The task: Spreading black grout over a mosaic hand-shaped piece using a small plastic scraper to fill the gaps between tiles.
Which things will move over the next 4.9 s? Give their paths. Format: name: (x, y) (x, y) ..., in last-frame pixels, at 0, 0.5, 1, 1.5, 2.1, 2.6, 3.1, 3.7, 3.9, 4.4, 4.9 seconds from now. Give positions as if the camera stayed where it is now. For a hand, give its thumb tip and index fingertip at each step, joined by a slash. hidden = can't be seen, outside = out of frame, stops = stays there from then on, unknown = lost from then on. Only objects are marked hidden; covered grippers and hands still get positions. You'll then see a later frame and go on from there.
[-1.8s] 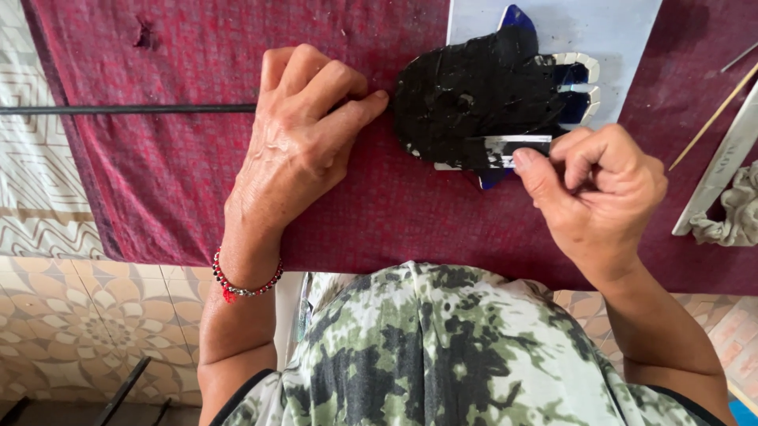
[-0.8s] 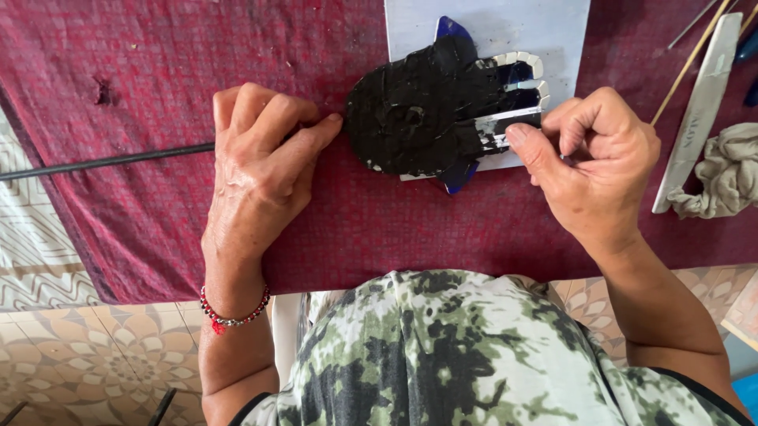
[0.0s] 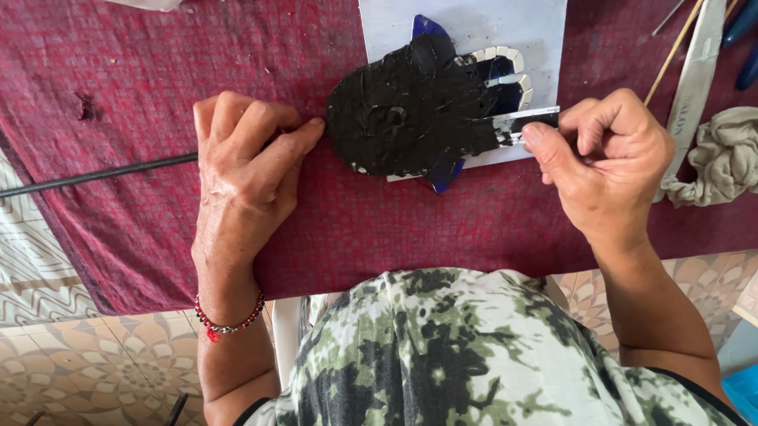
small plastic card scraper: (516, 129) (542, 117) (523, 129) (552, 116) (556, 111) (565, 112) (519, 121) (523, 120) (475, 129) (545, 96) (461, 117)
right hand: (530, 122)/(588, 152) (556, 110)/(612, 140) (545, 125)/(593, 158) (569, 111)/(620, 147) (571, 108)/(622, 146) (584, 107)/(622, 147) (538, 118)/(572, 153) (547, 118)/(582, 157) (499, 129)/(538, 160) (564, 88)/(610, 130) (481, 115)/(522, 152)

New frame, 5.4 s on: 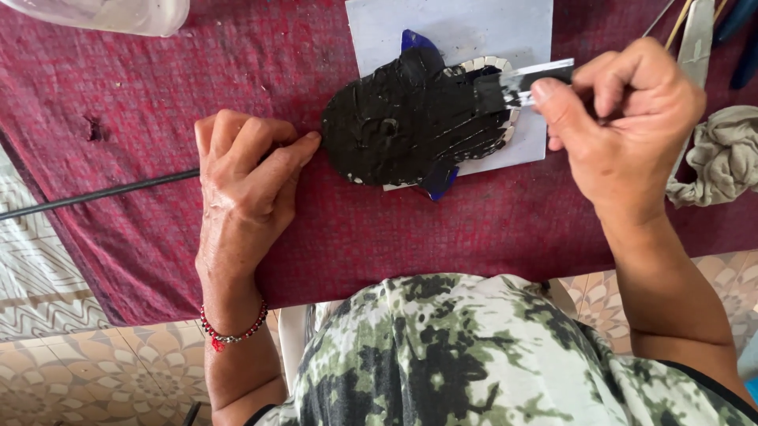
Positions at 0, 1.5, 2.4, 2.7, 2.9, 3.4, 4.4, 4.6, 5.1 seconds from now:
small plastic card scraper: (527, 86) (422, 178) (528, 113) (437, 165) (480, 142) (462, 163) (518, 123) (514, 135) (534, 132)
right hand: (541, 77)/(592, 113) (442, 182)/(470, 217) (545, 108)/(579, 152) (463, 162)/(494, 190) (502, 135)/(535, 168) (487, 158)/(523, 189) (530, 119)/(581, 158) (534, 131)/(574, 169) (553, 127)/(592, 166)

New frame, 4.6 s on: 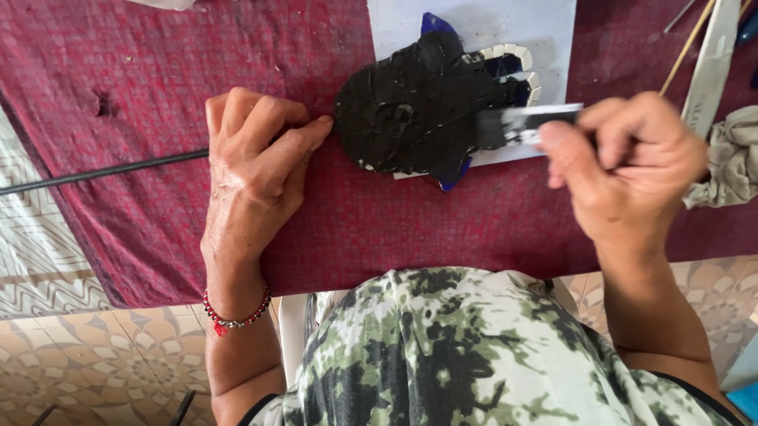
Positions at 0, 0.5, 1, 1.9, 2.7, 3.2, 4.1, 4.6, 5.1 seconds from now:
small plastic card scraper: (531, 125) (550, 123) (546, 113) (586, 98) (498, 117) (512, 132) (370, 125) (389, 105) (437, 92)
left hand: (313, 121)/(328, 123) (315, 123)/(328, 123) (316, 122)/(329, 122) (318, 124)/(330, 121) (316, 125)/(329, 125) (315, 125)/(327, 125) (309, 136)/(322, 135) (298, 134)/(315, 133) (301, 128)/(315, 129)
right hand: (552, 121)/(591, 161) (570, 119)/(608, 160) (564, 109)/(601, 142) (605, 90)/(658, 98) (520, 133)/(514, 142) (537, 146)/(522, 158) (404, 128)/(402, 132) (419, 94)/(418, 108) (469, 80)/(466, 98)

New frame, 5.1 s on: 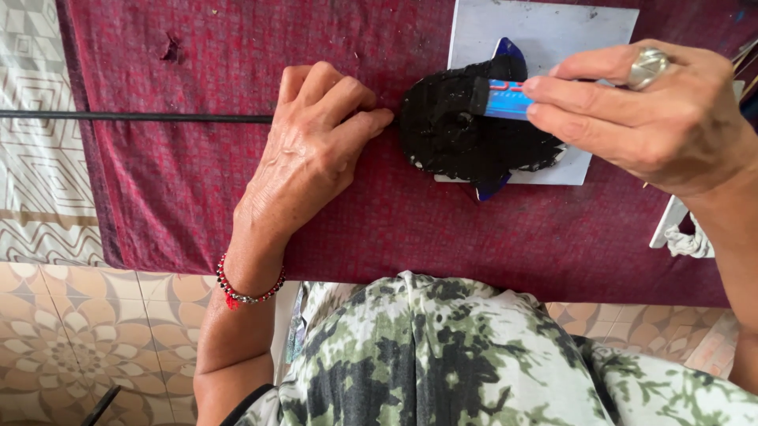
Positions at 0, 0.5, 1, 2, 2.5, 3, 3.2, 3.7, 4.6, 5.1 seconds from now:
small plastic card scraper: (509, 101) (480, 84) (532, 102) (553, 109) (525, 124) (539, 83) (522, 111) (544, 99) (584, 69) (548, 109)
right hand: (544, 95)/(536, 111) (503, 90)/(496, 97) (557, 105)/(553, 110) (568, 126)/(572, 120) (529, 138)/(532, 139) (544, 96)/(551, 102) (523, 130)/(528, 131) (552, 122)/(554, 128) (602, 75)/(626, 65) (571, 123)/(578, 128)

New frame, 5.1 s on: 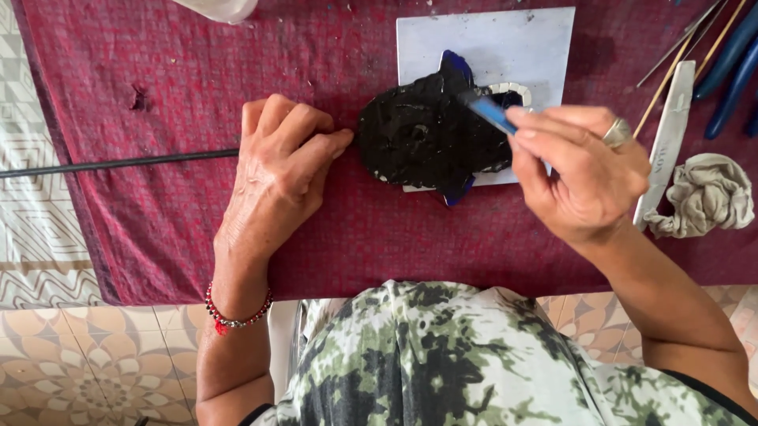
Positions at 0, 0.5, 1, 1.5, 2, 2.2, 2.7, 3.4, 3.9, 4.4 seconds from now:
small plastic card scraper: (493, 115) (472, 147) (464, 125) (429, 132) (430, 175) (412, 150) (396, 169) (437, 182) (479, 161) (493, 138)
right hand: (517, 126)/(524, 131) (486, 164)/(486, 172) (480, 136)/(478, 147) (450, 144)/(453, 153) (461, 180)/(451, 195) (440, 156)/(434, 170) (431, 185)/(422, 192) (472, 182)/(466, 197) (515, 164)/(513, 176) (525, 140)/(528, 159)

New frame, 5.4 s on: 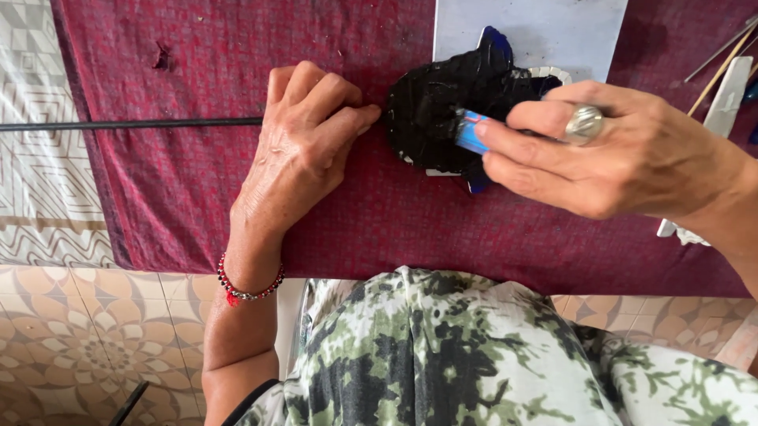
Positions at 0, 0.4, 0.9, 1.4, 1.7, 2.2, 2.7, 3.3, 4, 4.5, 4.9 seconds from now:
small plastic card scraper: (478, 133) (523, 122) (517, 90) (562, 109) (540, 84) (551, 98) (538, 103) (556, 76) (551, 93) (548, 144) (534, 117)
right hand: (511, 141)/(498, 150) (550, 125)/(533, 136) (546, 96)/(533, 104) (592, 111)/(576, 121) (567, 96)/(557, 105) (575, 111)/(565, 118) (561, 119)/(552, 124) (573, 98)/(572, 96) (552, 111)/(556, 116) (573, 164)/(556, 166) (558, 131)/(551, 136)

